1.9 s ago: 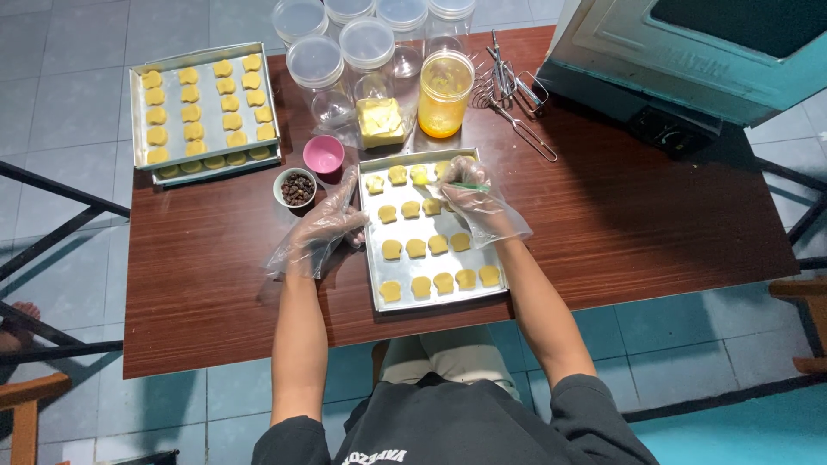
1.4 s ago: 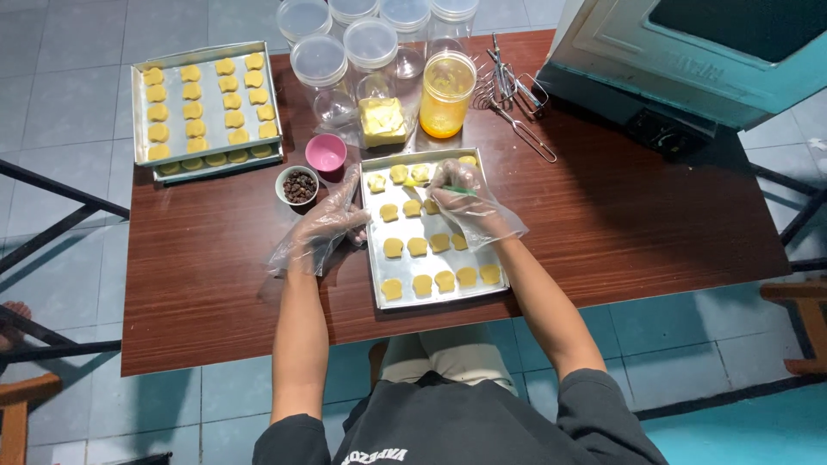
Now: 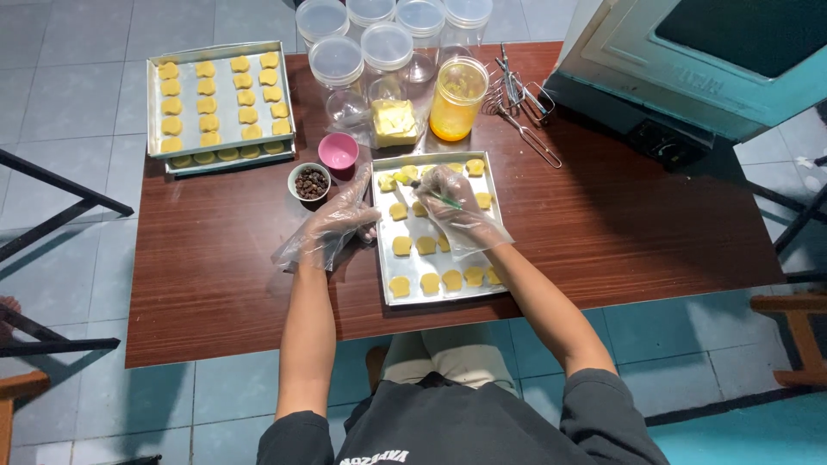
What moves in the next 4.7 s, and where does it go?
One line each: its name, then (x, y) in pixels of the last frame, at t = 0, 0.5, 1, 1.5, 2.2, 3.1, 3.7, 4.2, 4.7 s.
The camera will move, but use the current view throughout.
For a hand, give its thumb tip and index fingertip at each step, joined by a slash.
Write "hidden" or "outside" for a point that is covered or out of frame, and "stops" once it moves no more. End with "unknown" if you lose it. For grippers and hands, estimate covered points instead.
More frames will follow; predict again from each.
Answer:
green-handled pastry brush: (428, 191) (419, 189) (418, 201) (457, 168) (438, 156) (506, 52) (454, 84) (461, 73) (464, 65)
left hand: (382, 219)/(370, 169) (382, 221)/(371, 169) (382, 219)/(369, 170) (382, 224)/(369, 171) (388, 216)/(376, 161) (391, 198)/(376, 149) (390, 199)/(376, 153) stops
right hand: (419, 191)/(425, 192) (408, 190)/(415, 189) (407, 204)/(411, 199) (441, 159)/(441, 159) (424, 151)/(434, 146) (493, 54)/(488, 60) (479, 71)/(486, 76) (519, 40)/(485, 40) (499, 19)/(472, 33)

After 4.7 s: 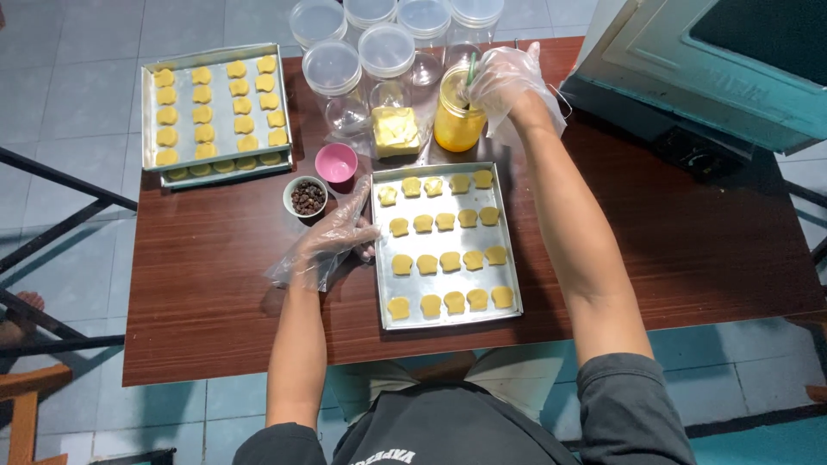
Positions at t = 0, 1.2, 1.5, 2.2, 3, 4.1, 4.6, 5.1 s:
green-handled pastry brush: (468, 80) (477, 77) (494, 73) (485, 70) (517, 160) (517, 144) (507, 166) (512, 168)
left hand: (382, 235)/(368, 183) (386, 236)/(369, 185) (385, 235)/(370, 184) (384, 235)/(368, 182) (382, 232)/(366, 178) (381, 234)/(373, 174) (376, 231)/(365, 172) (380, 235)/(385, 180)
right hand: (507, 29)/(477, 45) (468, 53)/(467, 53) (478, 51)/(482, 52) (478, 32)/(493, 45) (504, 154)/(514, 146) (490, 158)/(499, 146) (484, 178)/(498, 165) (484, 172)/(495, 163)

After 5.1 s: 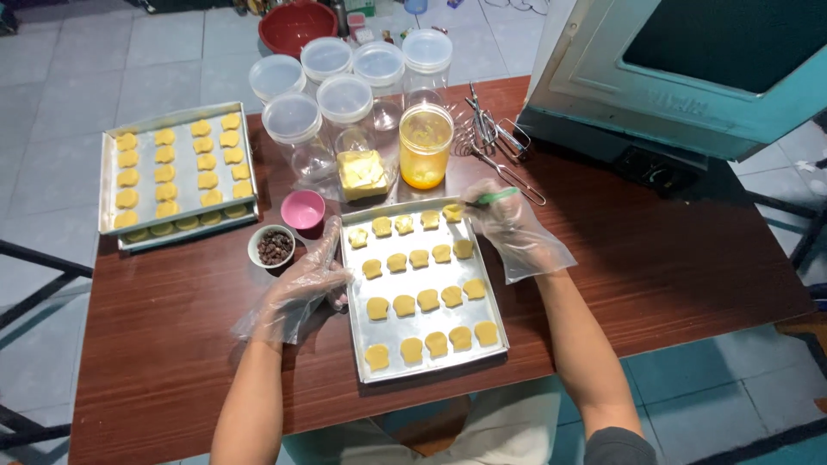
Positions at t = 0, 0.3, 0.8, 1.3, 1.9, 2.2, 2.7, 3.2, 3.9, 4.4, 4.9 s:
left hand: (353, 281)/(353, 224) (351, 281)/(338, 222) (361, 290)/(345, 226) (357, 280)/(342, 220) (356, 282)/(342, 223) (353, 274)/(336, 224) (348, 279)/(335, 225) (349, 280)/(338, 223) (347, 281)/(337, 223) (348, 278)/(339, 223) (351, 284)/(344, 224)
right hand: (454, 207)/(464, 198) (461, 211)/(474, 189) (456, 211)/(468, 196) (459, 213)/(465, 199) (470, 218)/(459, 209) (460, 221)/(456, 212) (471, 217)/(467, 212) (460, 198)/(465, 194) (461, 218)/(459, 212) (460, 202)/(467, 196) (501, 191)/(500, 188)

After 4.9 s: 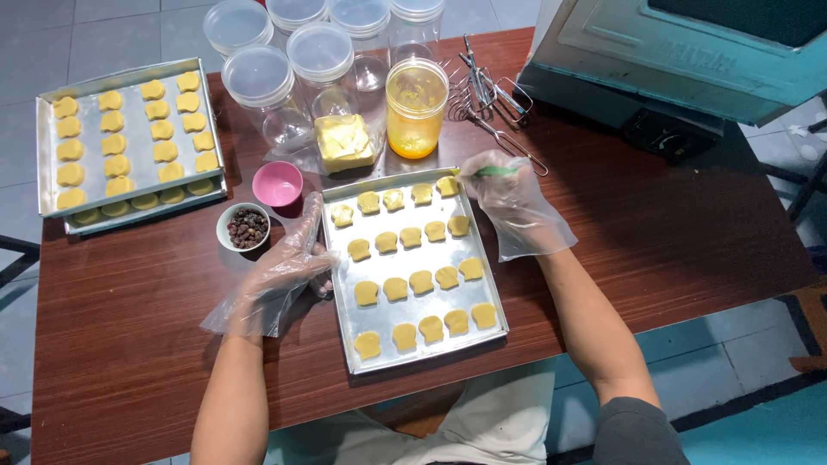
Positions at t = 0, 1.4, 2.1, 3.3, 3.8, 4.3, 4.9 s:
green-handled pastry brush: (481, 173) (486, 165) (469, 185) (481, 180) (485, 169) (474, 183) (472, 186)
right hand: (504, 164)/(501, 161) (454, 178)/(459, 172) (455, 198)/(461, 198) (461, 189)/(459, 184) (457, 186)/(458, 176) (458, 186)/(456, 182) (458, 196)/(456, 195)

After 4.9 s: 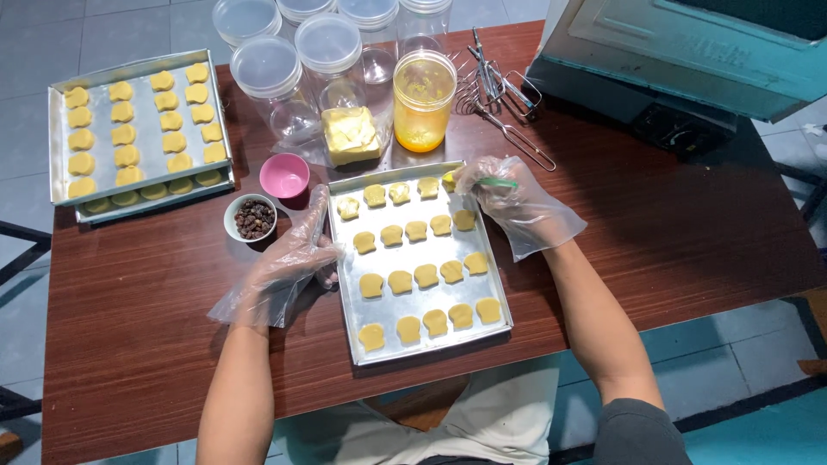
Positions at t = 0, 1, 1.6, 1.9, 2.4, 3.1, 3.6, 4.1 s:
right hand: (465, 191)/(463, 190) (465, 185)/(464, 185) (464, 184)/(464, 177) (455, 190)/(455, 183) (452, 194)/(452, 189) (464, 181)/(467, 179) (464, 187)/(467, 181) (461, 176)/(467, 170)

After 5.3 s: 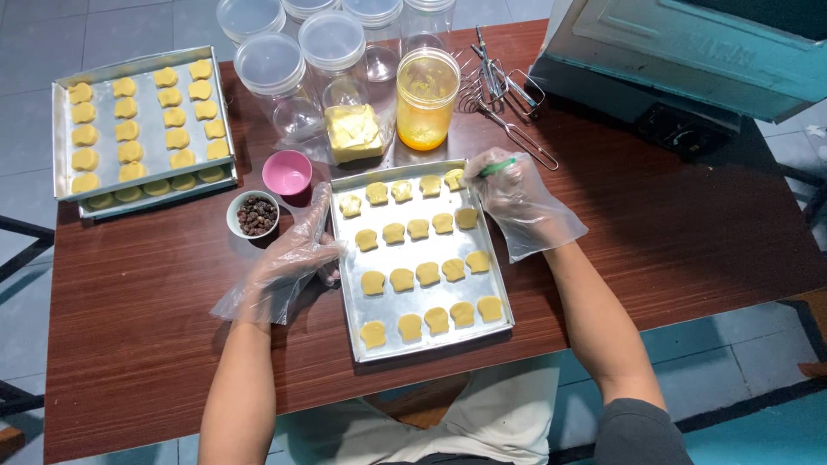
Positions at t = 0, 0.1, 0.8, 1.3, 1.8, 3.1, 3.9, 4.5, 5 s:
left hand: (341, 263)/(343, 196) (342, 263)/(341, 193) (343, 267)/(335, 192) (340, 261)/(328, 191) (343, 261)/(329, 193) (345, 262)/(329, 195) (346, 264)/(334, 190) (337, 259)/(324, 190) (346, 265)/(332, 194)
right hand: (462, 181)/(464, 176) (461, 185)/(462, 179) (468, 178)/(465, 172) (466, 180)/(465, 174) (461, 184)/(462, 177) (473, 181)/(472, 181) (467, 193)/(462, 191) (465, 187)/(463, 194) (468, 166)/(473, 163)

